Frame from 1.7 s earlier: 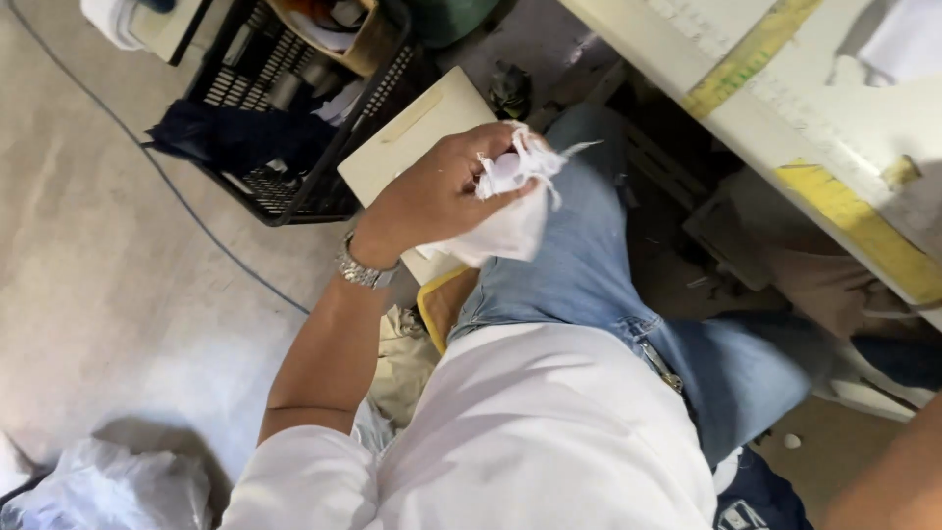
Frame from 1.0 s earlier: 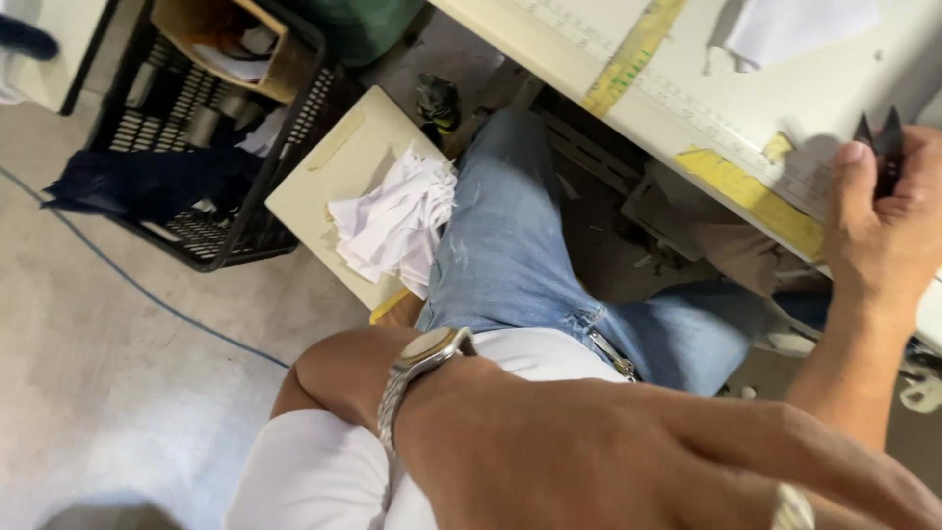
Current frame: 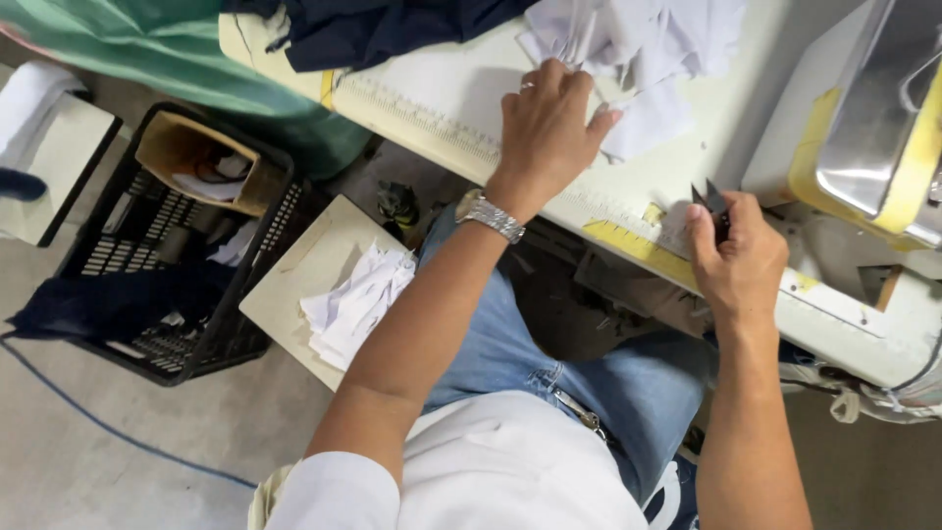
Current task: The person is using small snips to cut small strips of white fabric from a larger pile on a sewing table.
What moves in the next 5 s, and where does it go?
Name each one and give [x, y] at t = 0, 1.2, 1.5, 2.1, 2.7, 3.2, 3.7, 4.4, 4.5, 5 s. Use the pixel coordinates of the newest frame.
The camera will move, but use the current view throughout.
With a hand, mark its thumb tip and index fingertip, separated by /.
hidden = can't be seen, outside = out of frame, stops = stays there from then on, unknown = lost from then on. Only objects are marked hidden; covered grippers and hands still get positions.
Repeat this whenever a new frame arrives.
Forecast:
small black thread snips: [714, 209] [612, 231] [627, 198] [511, 308] [524, 301] [531, 262] [557, 233] [601, 198] [581, 210] [609, 207]
bunch of white fabric strips: [626, 103] [552, 161] [540, 238] [483, 336] [496, 295] [505, 275] [507, 266] [526, 251] [522, 262] [456, 287]
left hand: [611, 115]/[585, 98] [538, 224]/[557, 202] [512, 296]/[532, 278] [477, 340]/[492, 327] [483, 300]/[495, 280] [509, 277]/[503, 220] [510, 268]/[521, 252] [501, 268]/[526, 258] [506, 268]/[526, 264] [432, 307]/[446, 291]
right hand: [699, 210]/[717, 203] [604, 237]/[603, 229] [613, 211]/[625, 194] [515, 324]/[517, 303] [522, 305]/[523, 297] [523, 269]/[534, 257] [551, 240]/[563, 226] [597, 214]/[619, 209] [583, 223]/[603, 218] [604, 216]/[615, 217]

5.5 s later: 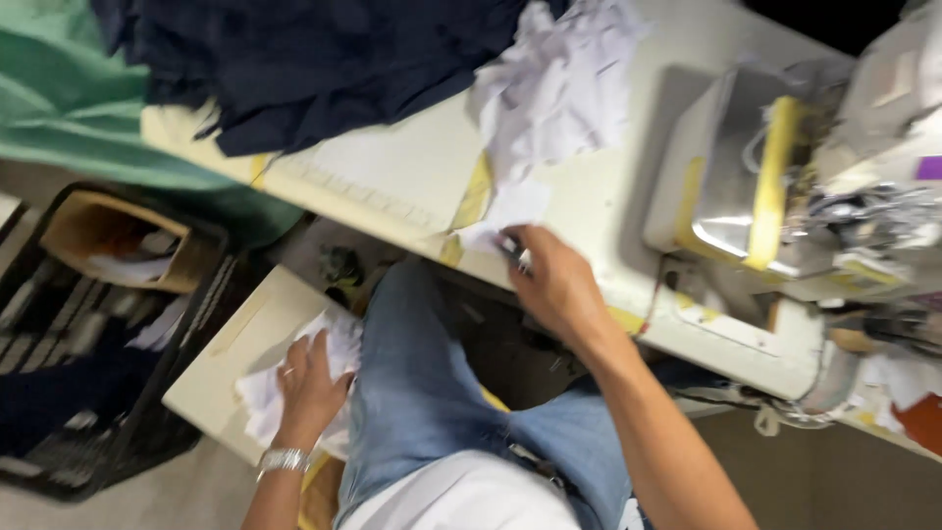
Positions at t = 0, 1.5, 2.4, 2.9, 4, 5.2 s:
small black thread snips: [514, 250] [493, 324] [547, 287] [474, 284] [500, 289] [498, 261]
bunch of white fabric strips: [512, 184] [491, 265] [452, 287] [425, 359] [419, 310] [411, 360]
left hand: [352, 370]/[329, 329] [469, 301]/[485, 280] [455, 304]/[465, 289] [426, 349]/[428, 333] [417, 328]/[437, 314] [420, 346]/[420, 339]
right hand: [518, 271]/[509, 237] [501, 333]/[500, 320] [536, 300]/[543, 287] [469, 295]/[476, 281] [500, 303]/[508, 283] [499, 269]/[501, 261]

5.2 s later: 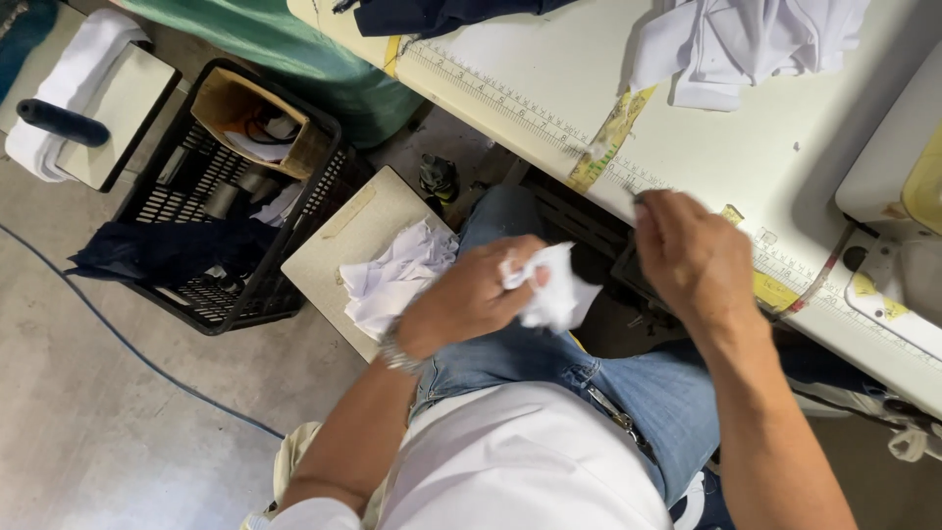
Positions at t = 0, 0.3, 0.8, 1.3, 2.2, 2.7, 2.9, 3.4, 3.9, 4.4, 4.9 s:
small black thread snips: [640, 199] [664, 127] [592, 222] [667, 299] [735, 264] [567, 211] [570, 221] [607, 239] [603, 234] [611, 220] [659, 221]
bunch of white fabric strips: [548, 289] [390, 297] [397, 286] stops
bunch of white fabric strips: [699, 52] [699, 52] [699, 52] [699, 52] [564, 204] [525, 237] [552, 229] [553, 233] [567, 245] [561, 258] [560, 246]
left hand: [540, 275]/[540, 268] [430, 281]/[417, 283] [465, 212]/[459, 185] [654, 111]/[649, 120] [540, 195]/[532, 202] [536, 242]/[522, 199] [568, 238]/[560, 177] [563, 219]/[565, 203] [559, 236]/[579, 219] [564, 254]/[576, 209] [580, 246]/[564, 242]
right hand: [640, 208]/[643, 200] [675, 143]/[685, 134] [599, 233]/[598, 225] [667, 319]/[669, 291] [720, 279]/[732, 257] [560, 228]/[574, 211] [572, 237]/[580, 219] [602, 250]/[615, 240] [603, 244]/[611, 245] [606, 230]/[619, 219] [652, 237]/[674, 235]

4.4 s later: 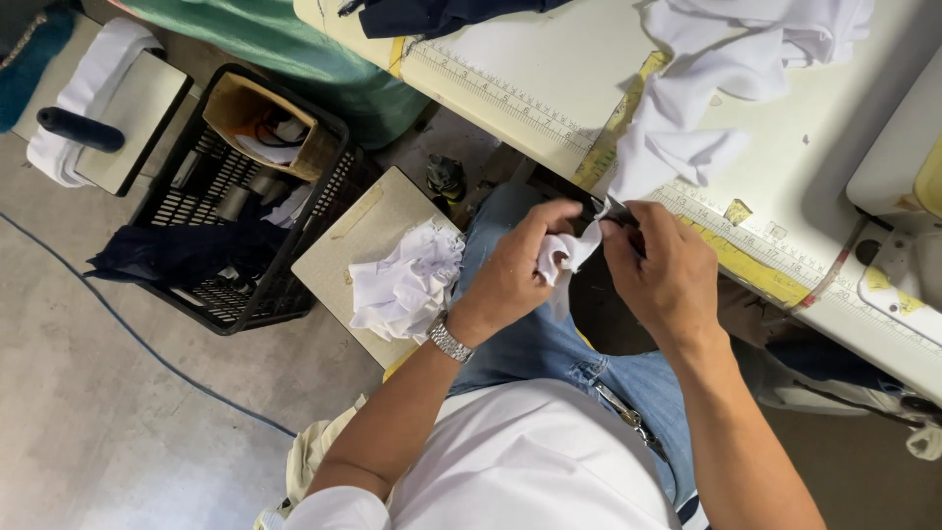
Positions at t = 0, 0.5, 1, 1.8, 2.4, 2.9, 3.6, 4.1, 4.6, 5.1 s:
small black thread snips: [618, 215] [667, 214] [603, 225] [659, 231] [638, 241] [678, 176] [730, 193] [663, 235] [697, 217] [716, 262]
bunch of white fabric strips: [568, 253] [566, 241] [592, 228] [606, 227] [616, 246] [616, 249] [619, 220] [634, 250] [628, 271] [648, 262]
left hand: [571, 250]/[582, 204] [587, 240]/[570, 237] [612, 229]/[614, 187] [614, 223]/[629, 196] [622, 246]/[637, 198] [618, 267]/[616, 251] [629, 239]/[643, 216] [657, 255]/[670, 202] [632, 284]/[649, 251] [651, 271]/[677, 238]
right hand: [613, 225]/[626, 214] [660, 231]/[683, 229] [609, 240]/[615, 233] [657, 242]/[666, 242] [635, 253]/[647, 237] [672, 193]/[696, 181] [720, 210]/[744, 204] [663, 248]/[673, 235] [695, 228]/[708, 218] [713, 272]/[724, 271]

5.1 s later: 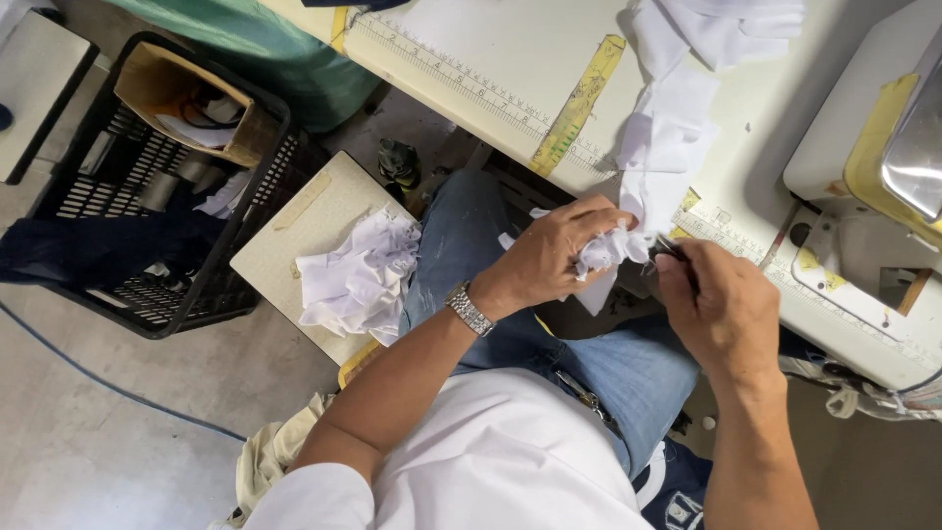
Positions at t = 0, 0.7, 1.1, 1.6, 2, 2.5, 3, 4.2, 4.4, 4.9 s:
small black thread snips: [670, 249] [658, 215] [625, 244] [625, 187] [650, 211] [684, 242] [651, 241] [657, 243] [697, 223] [638, 233]
bunch of white fabric strips: [606, 250] [599, 259] [594, 254] [580, 257] [353, 277] [360, 274] stops
bunch of white fabric strips: [763, 17] [763, 17] [763, 17] [763, 17] [700, 123] [637, 229] [580, 260] [623, 198] [620, 199] [633, 203]
left hand: [609, 260]/[634, 227] [601, 287]/[612, 252] [609, 263]/[620, 214] [585, 275]/[588, 240] [378, 272]/[364, 266] [434, 271]/[417, 218] [588, 249]/[598, 245] [604, 230]/[629, 210] [601, 246]/[612, 224] [612, 236]/[637, 192]
right hand: [667, 259]/[676, 258] [654, 233]/[669, 215] [623, 253]/[628, 242] [635, 198]/[647, 214] unknown

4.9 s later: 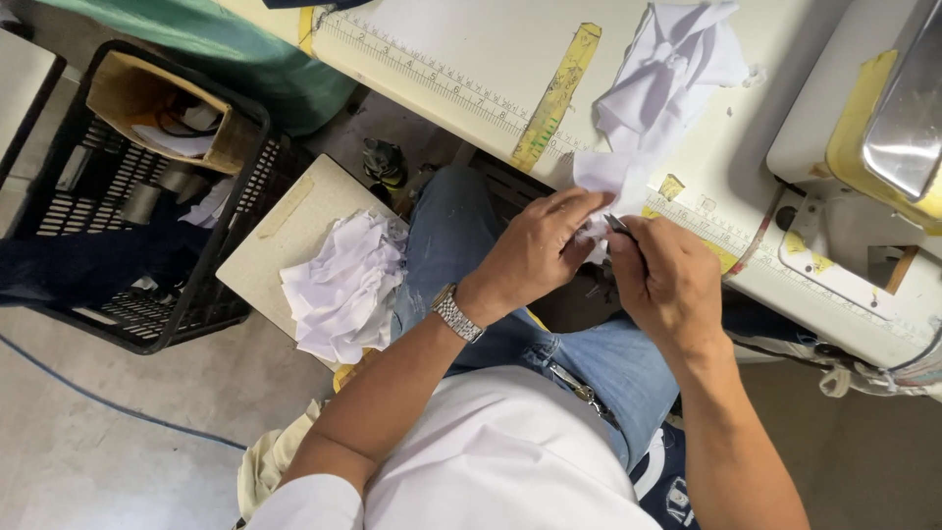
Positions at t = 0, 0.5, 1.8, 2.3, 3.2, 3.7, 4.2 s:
small black thread snips: [621, 228] [640, 183] [630, 202] [680, 185] outside outside hidden
bunch of white fabric strips: [606, 206] [594, 227] [613, 184] [617, 200] [722, 192] [499, 243] [340, 268]
left hand: [595, 233]/[617, 188] [564, 249]/[595, 219] [605, 209]/[614, 173] [595, 227]/[610, 197] [648, 208]/[660, 185] [455, 212]/[454, 193] [399, 286]/[386, 248]
right hand: [615, 238]/[622, 227] [630, 200]/[648, 189] [625, 212]/[633, 210] [665, 188]/[685, 185] outside outside [627, 298]/[623, 267]

